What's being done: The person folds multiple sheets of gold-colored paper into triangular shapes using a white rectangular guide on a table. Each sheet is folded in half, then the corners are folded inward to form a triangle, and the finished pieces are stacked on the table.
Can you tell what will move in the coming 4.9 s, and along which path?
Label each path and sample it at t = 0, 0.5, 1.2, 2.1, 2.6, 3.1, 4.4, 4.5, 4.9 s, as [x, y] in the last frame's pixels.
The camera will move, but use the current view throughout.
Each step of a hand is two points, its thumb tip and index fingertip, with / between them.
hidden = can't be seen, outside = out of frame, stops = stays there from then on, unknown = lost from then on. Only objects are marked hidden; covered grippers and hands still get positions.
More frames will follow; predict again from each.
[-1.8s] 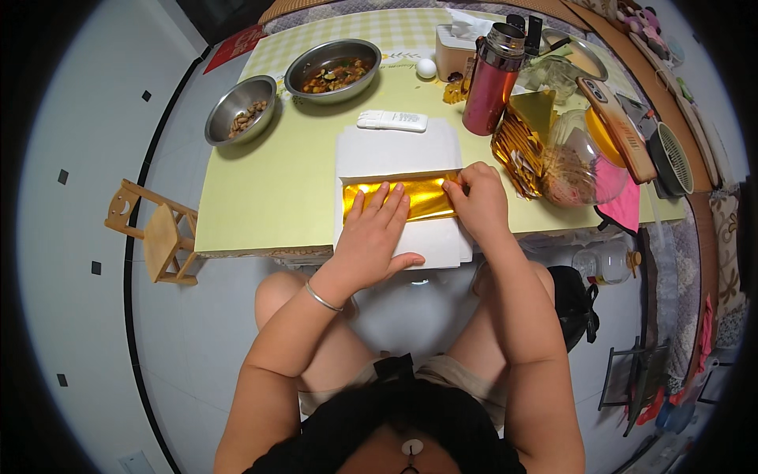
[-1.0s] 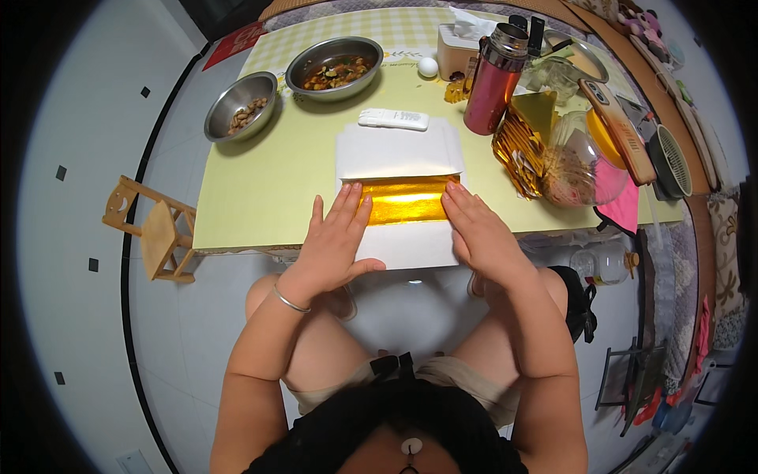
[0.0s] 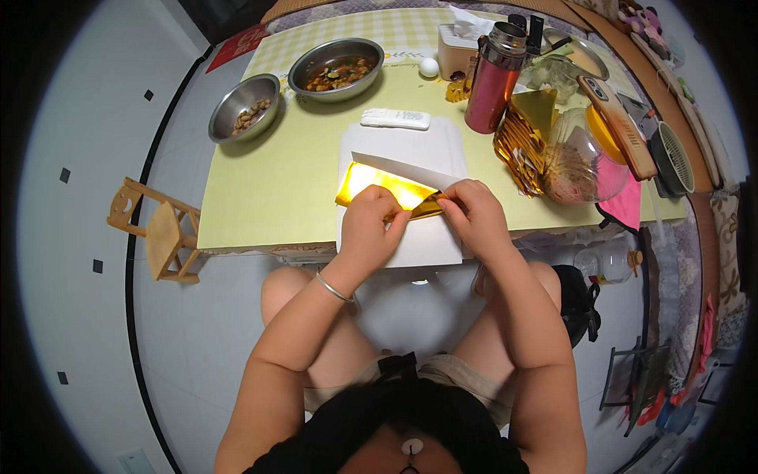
gold foil paper sheet: [400, 192] [390, 186] [390, 207] [394, 217] [395, 218] [388, 220] [410, 220] stops
left hand: [408, 216]/[398, 217] [408, 211]/[397, 218] [369, 241]/[371, 205] [372, 236]/[375, 220] [368, 222]/[363, 186] [356, 222]/[352, 193] [381, 251]/[386, 212] [383, 256]/[387, 213] [389, 260]/[388, 212]
right hand: [440, 204]/[446, 201] [420, 222]/[422, 188] [419, 265]/[407, 218] [394, 246]/[405, 221] [400, 235]/[413, 234] [401, 236]/[391, 207] [433, 223]/[425, 190] [434, 220]/[428, 186] [450, 207]/[439, 178]

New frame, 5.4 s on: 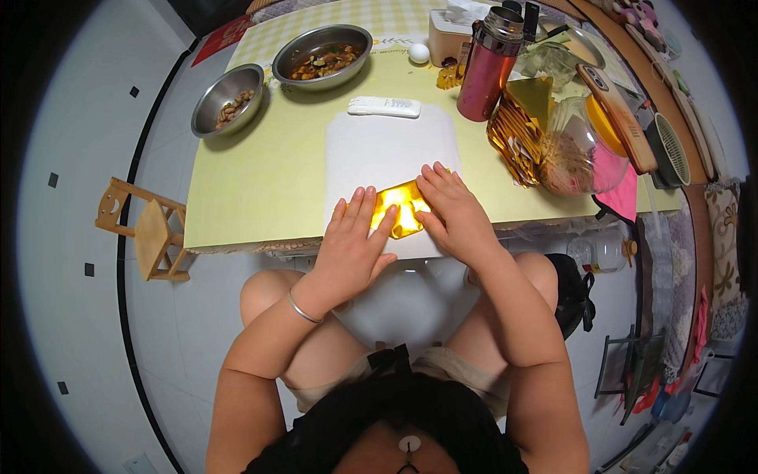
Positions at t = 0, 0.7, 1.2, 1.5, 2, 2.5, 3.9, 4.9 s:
gold foil paper sheet: [402, 210] [399, 209] [386, 166] [384, 169] [386, 179] [389, 183] [519, 69] [534, 97]
left hand: [392, 258]/[390, 205] [362, 220]/[368, 196] [330, 183]/[329, 180] [328, 183]/[326, 178] [335, 190]/[334, 183] [335, 197]/[333, 196] [469, 92]/[457, 90] [515, 112]/[501, 123]
right hand: [420, 214]/[421, 177] [429, 221]/[429, 180] [444, 180]/[441, 174] [447, 181]/[441, 178] [437, 190]/[434, 189] [434, 191]/[432, 198] [463, 163]/[452, 165] [472, 161]/[465, 167]

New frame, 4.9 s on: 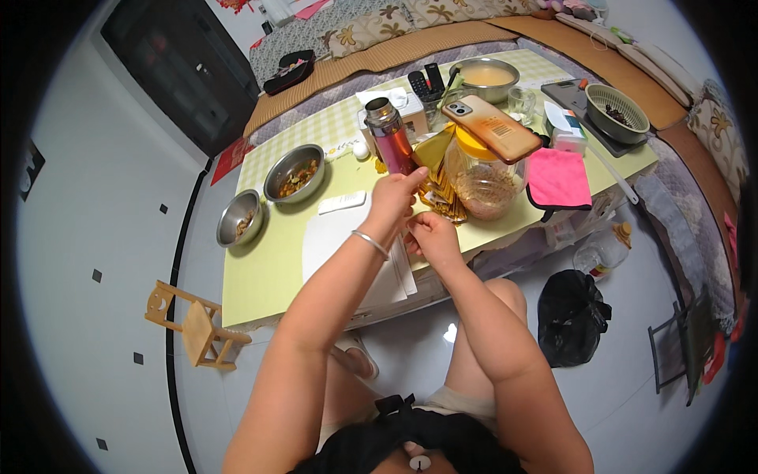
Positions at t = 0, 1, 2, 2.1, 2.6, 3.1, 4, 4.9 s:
gold foil paper strip: hidden [370, 284] [358, 260] [360, 259] [358, 258] [360, 257] [356, 259] [355, 260]
left hand: [423, 170]/[416, 184] [350, 321]/[345, 278] [327, 274]/[319, 285] [328, 273]/[319, 284] [326, 271]/[316, 276] [354, 290]/[352, 260] [339, 282]/[321, 250] [315, 266]/[317, 266]
right hand: [408, 222]/[405, 228] [417, 301]/[384, 268] [398, 257]/[410, 260] [401, 257]/[414, 260] [399, 258]/[413, 261] [398, 257]/[412, 261] [382, 268]/[384, 251] [388, 239]/[387, 242]

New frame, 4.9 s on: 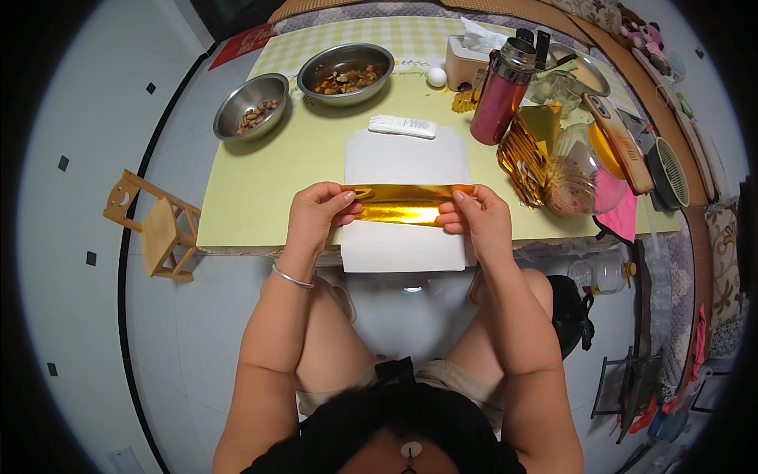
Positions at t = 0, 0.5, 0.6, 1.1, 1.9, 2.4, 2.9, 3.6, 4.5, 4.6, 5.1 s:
gold foil paper strip: [405, 203] [404, 210] [403, 210] [404, 215] [407, 221] [406, 218] [407, 221] [413, 221] [404, 180] stops
gold foil paper sheet: hidden hidden hidden hidden hidden hidden hidden [415, 249] [416, 238] [413, 240] [404, 218]
left hand: [349, 193]/[350, 194] [355, 201]/[350, 204] [355, 201]/[349, 203] [355, 205]/[346, 209] [362, 211]/[377, 190] [390, 245]/[401, 215] [410, 277]/[402, 211] [398, 242]/[383, 205] [406, 291]/[408, 230] [400, 270]/[400, 242] [368, 219]/[368, 215]
right hand: [455, 193]/[450, 194] [454, 212]/[454, 221] [454, 211]/[454, 223] [453, 223]/[460, 236] [449, 229]/[453, 209] [428, 241]/[417, 217] [446, 250]/[440, 218] [450, 236]/[444, 218] [443, 241]/[438, 226] [437, 248]/[433, 235] [445, 209]/[446, 205]

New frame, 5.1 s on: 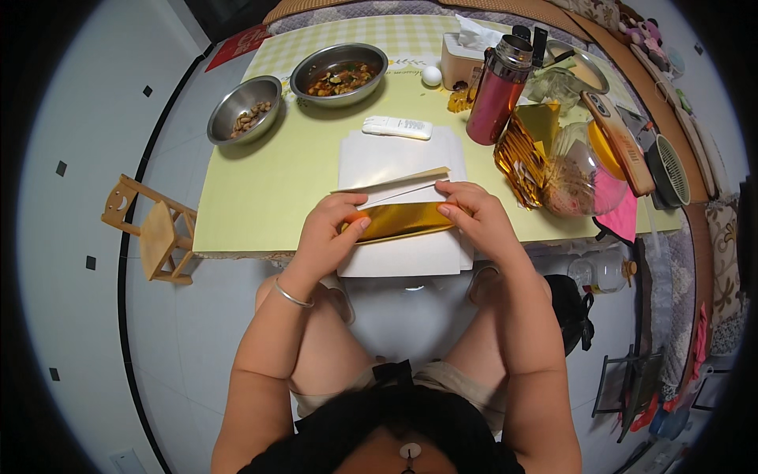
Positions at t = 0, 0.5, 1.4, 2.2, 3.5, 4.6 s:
gold foil paper sheet: [399, 220] [387, 205] [392, 194] [392, 195] [390, 205] [383, 223]
left hand: [363, 222]/[362, 218] [352, 211]/[345, 191] [416, 254]/[396, 193] [410, 259]/[407, 202] [396, 224]/[387, 229] [348, 255]/[352, 227]
right hand: [441, 211]/[442, 207] [422, 180]/[433, 181] [430, 172]/[441, 175] [387, 241]/[397, 185] [419, 208]/[427, 195] [409, 278]/[395, 231]

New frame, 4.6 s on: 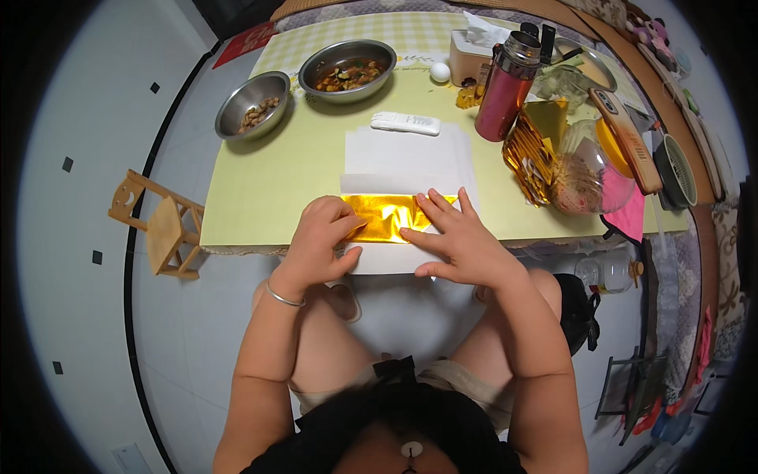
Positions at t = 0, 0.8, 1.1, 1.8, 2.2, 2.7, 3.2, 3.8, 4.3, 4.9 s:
gold foil paper sheet: [391, 218] [398, 216] [401, 215] [396, 219] [400, 220] [410, 220] [417, 225] stops
left hand: [356, 250]/[360, 222] [381, 239]/[382, 229] [374, 223]/[366, 190] [363, 219]/[360, 191] [377, 245]/[379, 222] [388, 215]/[382, 184] [401, 229]/[405, 201] [430, 273]/[423, 208] [419, 299]/[426, 237] [386, 244]/[395, 220]
right hand: [417, 273]/[403, 226] [407, 238]/[417, 226] [409, 233]/[423, 236] [411, 236]/[396, 207] [409, 235]/[396, 207] [433, 194]/[421, 159] [430, 213]/[416, 192] [437, 213]/[431, 180] [433, 235]/[433, 178] [440, 242]/[435, 185]

